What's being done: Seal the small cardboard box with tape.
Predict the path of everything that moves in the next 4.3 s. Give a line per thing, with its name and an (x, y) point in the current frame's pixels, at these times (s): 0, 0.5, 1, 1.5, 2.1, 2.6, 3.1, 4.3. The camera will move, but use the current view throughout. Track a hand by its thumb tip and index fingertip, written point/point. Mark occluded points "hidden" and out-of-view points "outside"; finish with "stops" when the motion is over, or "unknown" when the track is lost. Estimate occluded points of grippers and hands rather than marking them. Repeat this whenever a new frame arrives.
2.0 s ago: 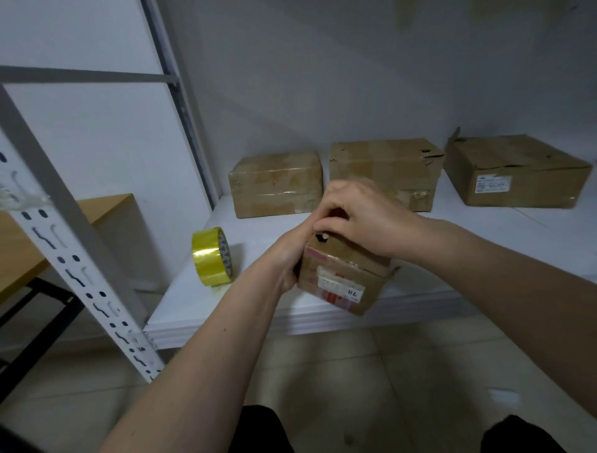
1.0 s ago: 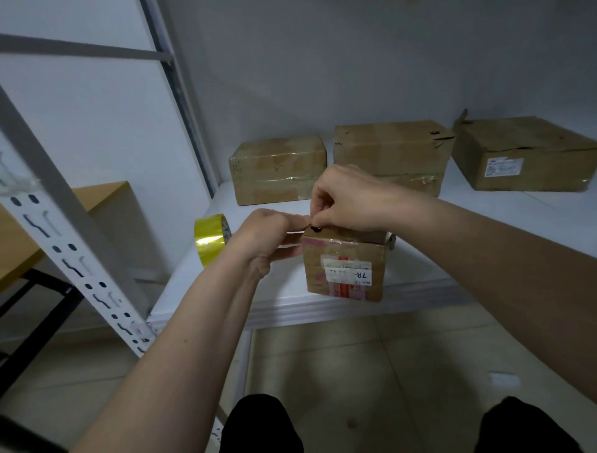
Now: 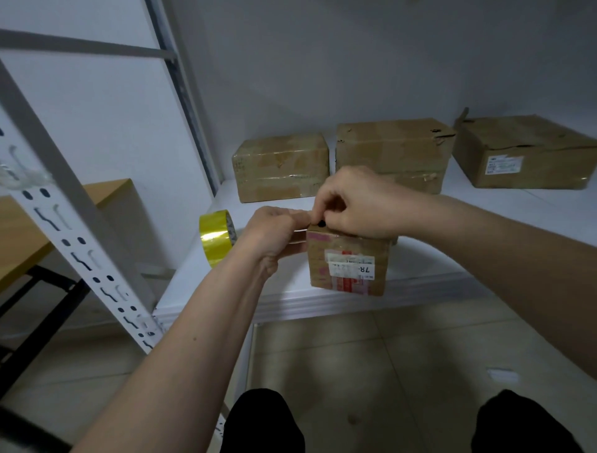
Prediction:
small cardboard box with red and white labels: (350, 245) (349, 247) (352, 242) (351, 241) (352, 239) (352, 237) (353, 241) (352, 233)
left hand: (316, 218)/(319, 222) (313, 217)/(320, 222) (313, 217)/(319, 221) (310, 212)/(320, 223) (319, 218)/(324, 215) (319, 218)/(326, 214) (321, 215)/(318, 220) (328, 210)/(330, 212)
right hand: (324, 214)/(308, 225) (323, 214)/(314, 224) (315, 239)/(318, 235) (318, 220)/(325, 218) (328, 211)/(335, 217) (343, 202)/(342, 205) (336, 216)/(332, 216) (386, 188)/(383, 189)

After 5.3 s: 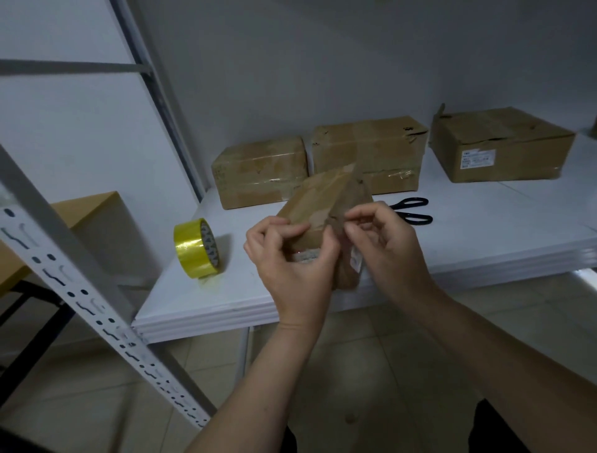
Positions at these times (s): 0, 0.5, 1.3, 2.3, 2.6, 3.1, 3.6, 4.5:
small cardboard box with red and white labels: (326, 220) (318, 220) (299, 230) (278, 246) (278, 246) (278, 246) (287, 236) (296, 237)
yellow tape roll: (197, 248) (197, 248) (197, 248) (190, 253) (203, 211) (313, 139) (309, 140) (319, 145)
left hand: (328, 228)/(309, 228) (306, 212)/(290, 222) (289, 236)/(245, 227) (221, 273)/(196, 238) (226, 246)/(200, 189) (237, 205)/(243, 194) (261, 226)/(268, 218) (231, 165)/(263, 191)
right hand: (347, 224)/(344, 217) (316, 211)/(320, 211) (341, 206)/(325, 199) (216, 232)/(127, 209) (208, 183)/(192, 175) (343, 135)/(322, 97) (341, 138)/(324, 105) (349, 139)/(333, 104)

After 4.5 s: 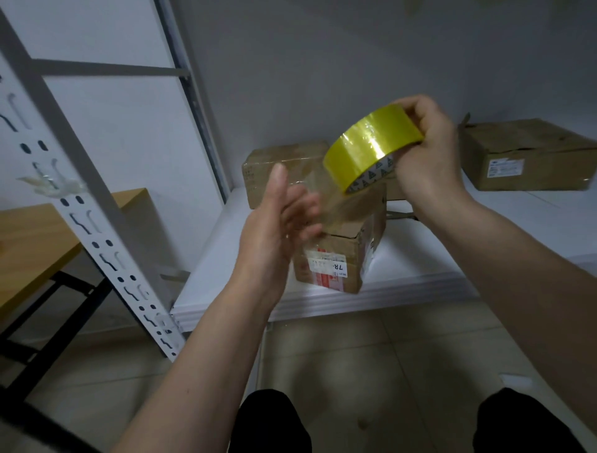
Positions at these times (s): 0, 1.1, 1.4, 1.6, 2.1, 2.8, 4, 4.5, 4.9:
small cardboard box with red and white labels: (342, 234) (358, 230) (359, 230) (361, 229) (364, 229) (357, 227) (351, 227) (352, 225) (342, 225)
yellow tape roll: (373, 148) (439, 232) (437, 240) (435, 242) (432, 244) (428, 248) (400, 266) (398, 267) (350, 186)
left hand: (289, 164)/(309, 191) (362, 210)/(361, 218) (361, 216)/(359, 216) (363, 218)/(362, 215) (333, 227)/(348, 210) (375, 258)/(361, 220) (371, 227)/(360, 216) (360, 227)/(354, 210) (319, 216)/(325, 217)
right hand: (393, 144)/(381, 111) (439, 214)/(444, 198) (439, 217)/(440, 208) (436, 217)/(439, 209) (431, 219)/(433, 211) (429, 221)/(430, 219) (408, 249)/(412, 254) (403, 256)/(408, 254) (353, 195)/(348, 203)

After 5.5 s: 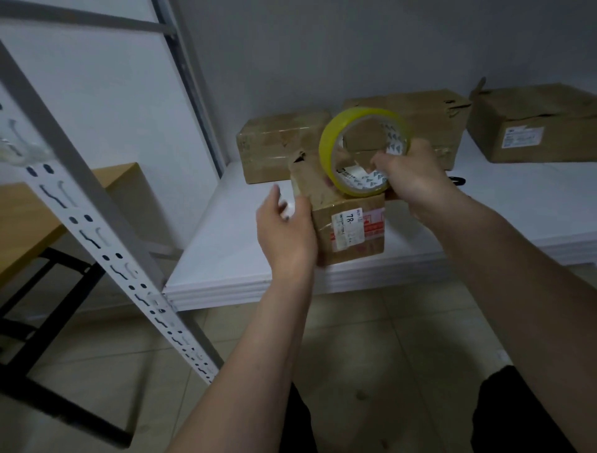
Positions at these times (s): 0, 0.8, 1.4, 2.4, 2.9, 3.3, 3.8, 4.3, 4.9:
small cardboard box with red and white labels: (338, 207) (336, 205) (339, 199) (337, 198) (338, 196) (342, 186) (358, 201) (357, 206) (355, 201)
yellow tape roll: (364, 151) (357, 156) (360, 150) (412, 169) (409, 174) (385, 131) (342, 159) (337, 159) (356, 145)
left hand: (300, 194)/(304, 188) (344, 234)/(335, 208) (368, 227)/(341, 175) (332, 218)/(319, 188) (349, 226)/(320, 180) (352, 220)/(317, 180) (368, 217)/(342, 177) (370, 221)/(340, 187) (369, 216)/(341, 174)
right hand: (371, 162)/(363, 161) (365, 159)/(358, 154) (353, 164)/(356, 169) (403, 176)/(396, 174) (383, 191)/(369, 188) (374, 154)/(369, 158) (344, 155)/(352, 170) (348, 138)/(360, 161) (370, 131)/(374, 151)

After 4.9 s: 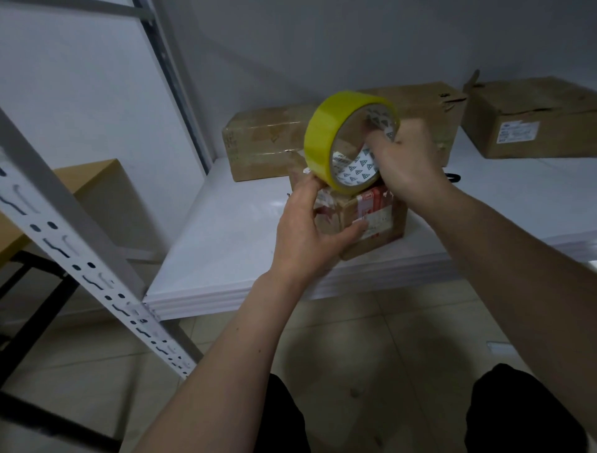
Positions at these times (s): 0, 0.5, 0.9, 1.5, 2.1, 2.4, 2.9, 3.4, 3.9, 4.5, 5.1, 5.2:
small cardboard box with red and white labels: (350, 202) (348, 198) (349, 196) (352, 196) (354, 195) (352, 193) (347, 191) (330, 197) (329, 197) (330, 198) (327, 182) (328, 184)
yellow tape roll: (351, 142) (372, 139) (388, 136) (386, 138) (412, 132) (408, 133) (400, 136) (398, 141) (404, 149) (411, 162) (406, 177) (408, 177)
left hand: (364, 218)/(334, 173) (363, 219)/(334, 176) (363, 220)/(331, 178) (378, 215)/(334, 178) (378, 215)/(332, 176) (380, 213)/(337, 180) (369, 218)/(326, 145) (351, 226)/(309, 160) (352, 226)/(310, 162) (352, 227)/(313, 163) (403, 245)/(373, 155) (406, 236)/(372, 158)
right hand: (365, 127)/(369, 149) (388, 131)/(387, 152) (404, 123)/(397, 136) (392, 140)/(387, 142) (412, 134)/(413, 130) (396, 146)/(398, 144) (402, 141)/(399, 139) (397, 145)/(402, 139) (398, 155)/(395, 155) (402, 174)/(398, 177) (390, 192)/(386, 186) (392, 193)/(388, 186)

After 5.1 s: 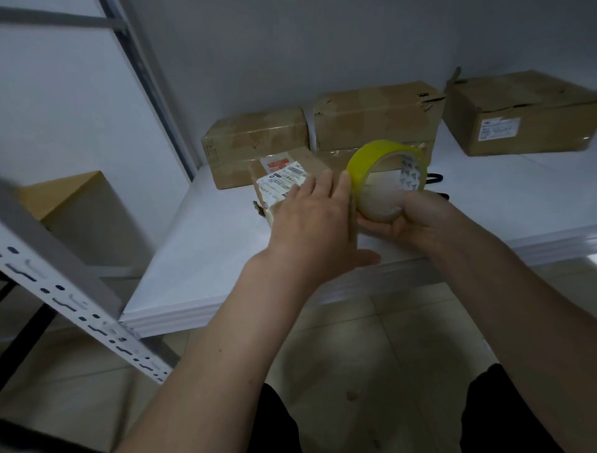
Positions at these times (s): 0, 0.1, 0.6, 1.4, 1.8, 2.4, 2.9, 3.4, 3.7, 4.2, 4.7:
small cardboard box with red and white labels: (302, 191) (304, 193) (307, 197) (338, 209) (339, 211) (336, 204) (336, 201) (336, 201) (337, 200) (338, 199) (332, 199)
yellow tape roll: (386, 181) (388, 182) (382, 183) (328, 154) (325, 159) (381, 144) (379, 144) (404, 141) (405, 140) (422, 162) (406, 174)
left hand: (381, 253)/(348, 162) (384, 244)/(348, 165) (361, 210)/(307, 174) (353, 207)/(325, 178) (352, 212)/(321, 177) (350, 212)/(311, 172) (366, 218)/(343, 157) (362, 219)/(324, 160) (360, 218)/(320, 159) (359, 218)/(320, 157) (349, 216)/(307, 162)
right hand: (371, 197)/(367, 191) (373, 198)/(368, 191) (372, 192)/(361, 191) (342, 154)/(347, 183) (345, 154)/(359, 187) (393, 141)/(380, 150) (385, 148)/(377, 154) (405, 144)/(397, 153) (393, 151)/(390, 154) (413, 172)/(401, 174) (397, 186)/(383, 193)

